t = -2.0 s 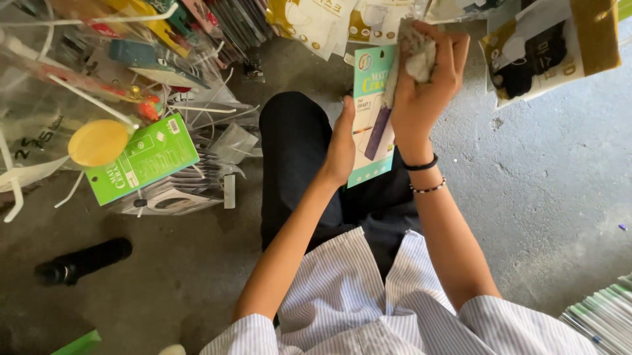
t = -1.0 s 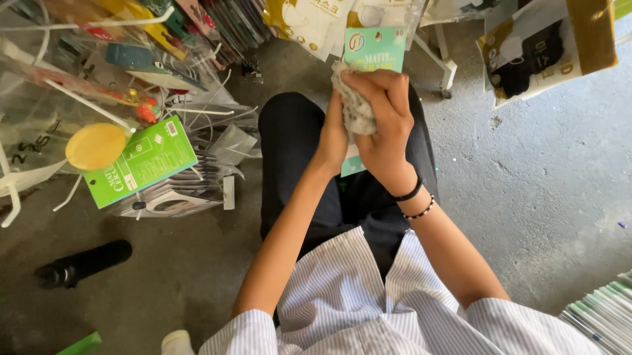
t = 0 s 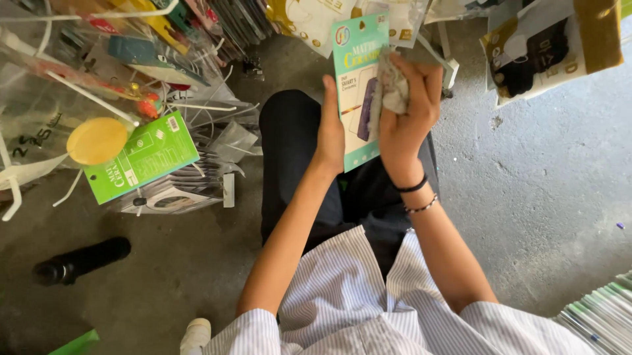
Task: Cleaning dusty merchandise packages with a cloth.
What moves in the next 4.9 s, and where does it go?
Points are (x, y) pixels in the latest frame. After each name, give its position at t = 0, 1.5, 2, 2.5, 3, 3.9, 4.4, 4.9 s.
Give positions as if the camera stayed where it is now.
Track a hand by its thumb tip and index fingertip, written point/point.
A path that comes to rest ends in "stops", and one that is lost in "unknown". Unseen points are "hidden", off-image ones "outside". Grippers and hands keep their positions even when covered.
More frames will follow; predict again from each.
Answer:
teal screen protector package: (361, 93) (311, 66) (339, 72) (362, 83) (369, 107) (329, 94) (329, 97) (339, 69)
gray cleaning cloth: (390, 91) (381, 130) (343, 159) (361, 132) (409, 41) (341, 170) (389, 131) (359, 168)
left hand: (323, 79)/(375, 66) (262, 73)/(327, 38) (294, 75)/(356, 52) (320, 86)/(375, 74) (343, 94)/(382, 88) (282, 88)/(328, 61) (287, 88)/(334, 59) (318, 77)/(348, 76)
right hand: (387, 104)/(387, 64) (381, 147)/(375, 114) (352, 153)/(350, 124) (363, 117)/(366, 97) (404, 46)/(422, 13) (344, 170)/(335, 151) (393, 130)/(395, 105) (345, 166)/(347, 146)

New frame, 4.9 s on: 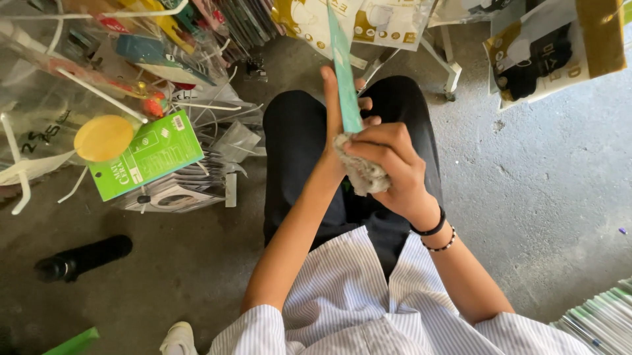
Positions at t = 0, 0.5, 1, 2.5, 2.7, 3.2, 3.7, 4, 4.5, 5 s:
teal screen protector package: (344, 71) (344, 61) (350, 62) (401, 101) (393, 125) (385, 97) (373, 89) (355, 82) stops
gray cleaning cloth: (362, 170) (417, 121) (390, 120) (450, 54) (424, 69) (431, 54) (415, 63) (378, 98) (376, 130) (353, 162)
left hand: (323, 78)/(352, 78) (311, 67)/(357, 40) (320, 67)/(368, 45) (381, 110)/(406, 103) (381, 108)/(404, 104) (357, 103)/(394, 99) (342, 95)/(380, 80) (325, 91)/(363, 80) (323, 86)/(375, 67) (320, 91)/(376, 75)
right hand: (348, 167)/(351, 147) (414, 109)/(422, 90) (390, 117)/(389, 89) (445, 37)/(449, 23) (415, 56)/(418, 35) (429, 49)/(435, 18) (415, 67)/(423, 28) (384, 99)/(373, 57) (381, 131)/(377, 93) (347, 157)/(344, 132)

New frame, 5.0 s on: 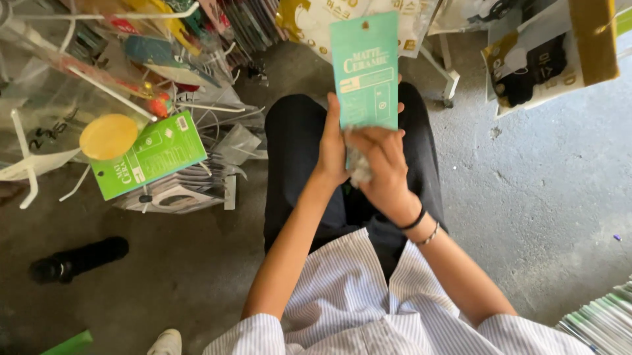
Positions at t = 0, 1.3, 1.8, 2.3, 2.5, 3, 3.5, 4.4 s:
teal screen protector package: (366, 89) (382, 98) (346, 86) (352, 94) (346, 103) (343, 106) (344, 107) (327, 117)
gray cleaning cloth: (358, 166) (448, 97) (443, 110) (416, 112) (400, 132) (397, 133) (406, 148) (403, 129)
left hand: (328, 94)/(383, 79) (354, 93)/(364, 69) (333, 94)/(321, 44) (344, 103)/(335, 49) (368, 144)/(335, 49) (354, 137)/(338, 63) (369, 141)/(337, 62) (364, 140)/(353, 75)
right hand: (353, 160)/(351, 135) (463, 106)/(469, 70) (440, 88)/(436, 78) (381, 98)/(401, 61) (374, 117)/(385, 75) (377, 125)/(385, 84) (412, 112)/(404, 100) (370, 125)/(382, 104)

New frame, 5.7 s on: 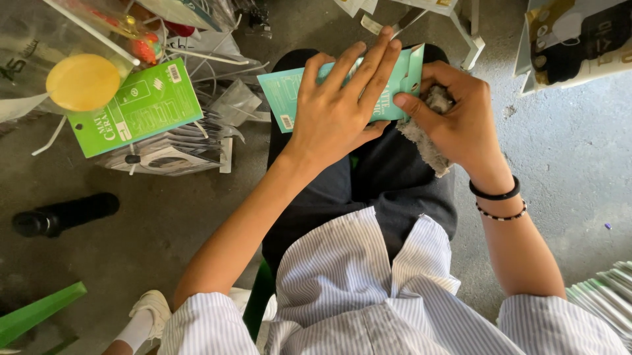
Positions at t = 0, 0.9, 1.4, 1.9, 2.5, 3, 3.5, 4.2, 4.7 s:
teal screen protector package: (344, 91) (345, 91) (365, 76) (393, 74) (399, 96) (387, 87) (394, 80) (370, 62) (377, 53)
gray cleaning cloth: (430, 128) (430, 127) (477, 99) (435, 52) (429, 49) (404, 80) (378, 116) (387, 102) (385, 128)
left hand: (377, 121)/(388, 47) (381, 123)/(390, 48) (392, 100)/(362, 24) (377, 49)/(407, 32) (365, 48)/(409, 45) (345, 36)/(412, 44) (350, 43)/(417, 27) (329, 22)/outside (334, 24)/outside
right hand: (397, 101)/(408, 81) (410, 85)/(418, 90) (499, 46)/(496, 45) (421, 28)/(447, 10) (423, 18)/outside (395, 70)/(391, 32) (378, 114)/(365, 84) (388, 94)/(390, 55) (391, 119)/(388, 81)

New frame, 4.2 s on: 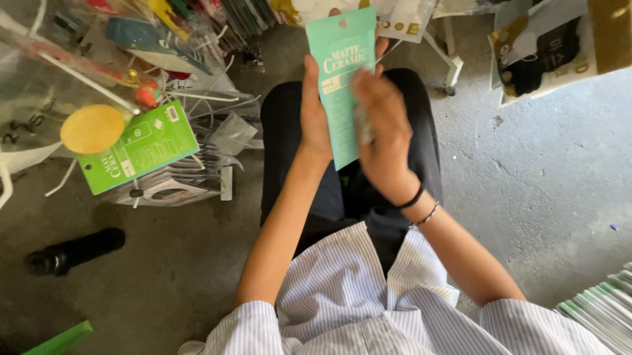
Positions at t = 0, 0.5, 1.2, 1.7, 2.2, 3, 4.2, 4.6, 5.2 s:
teal screen protector package: (344, 87) (349, 78) (353, 68) (349, 84) (369, 112) (352, 80) (409, 94) hidden hidden
gray cleaning cloth: (362, 120) (365, 143) (406, 131) (428, 128) (382, 121) (346, 152) (434, 151) outside hidden
left hand: (301, 58)/(343, 25) (306, 60)/(349, 30) (306, 39)/(342, 34) (348, 59)/(327, 19) (355, 77)/(390, 68) (315, 63)/(369, 41) (385, 59)/(405, 65) unknown
right hand: (364, 113)/(358, 80) (371, 134)/(361, 102) (393, 110)/(396, 91) (416, 113)/(425, 88) (365, 110)/(358, 95) (354, 134)/(341, 93) (421, 129)/(448, 100) unknown

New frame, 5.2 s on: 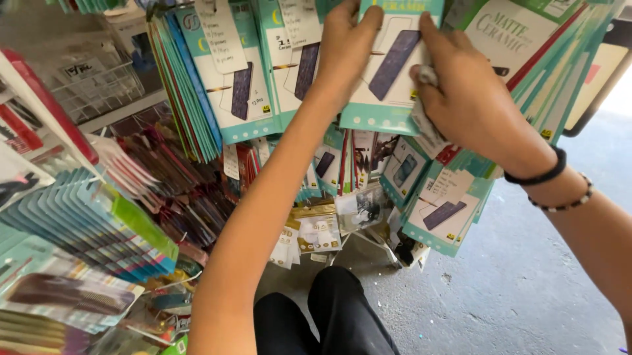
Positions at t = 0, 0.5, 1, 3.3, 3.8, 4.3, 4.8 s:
teal screen protector package: (391, 54) (368, 36) (374, 35) (416, 68) (364, 34) (366, 40) (376, 64)
gray cleaning cloth: (427, 101) (392, 75) (398, 76) (475, 109) (412, 62) (404, 68) hidden
left hand: (377, 9)/(383, 10) outside/(342, 0) outside/(338, 20) (372, 1)/(366, 4) outside/(343, 11) unknown
right hand: (423, 71)/(429, 7) (390, 64)/outside (400, 47)/outside (449, 82)/(452, 17) (394, 18)/(399, 20) (392, 31)/(392, 24) (398, 88)/(392, 32)

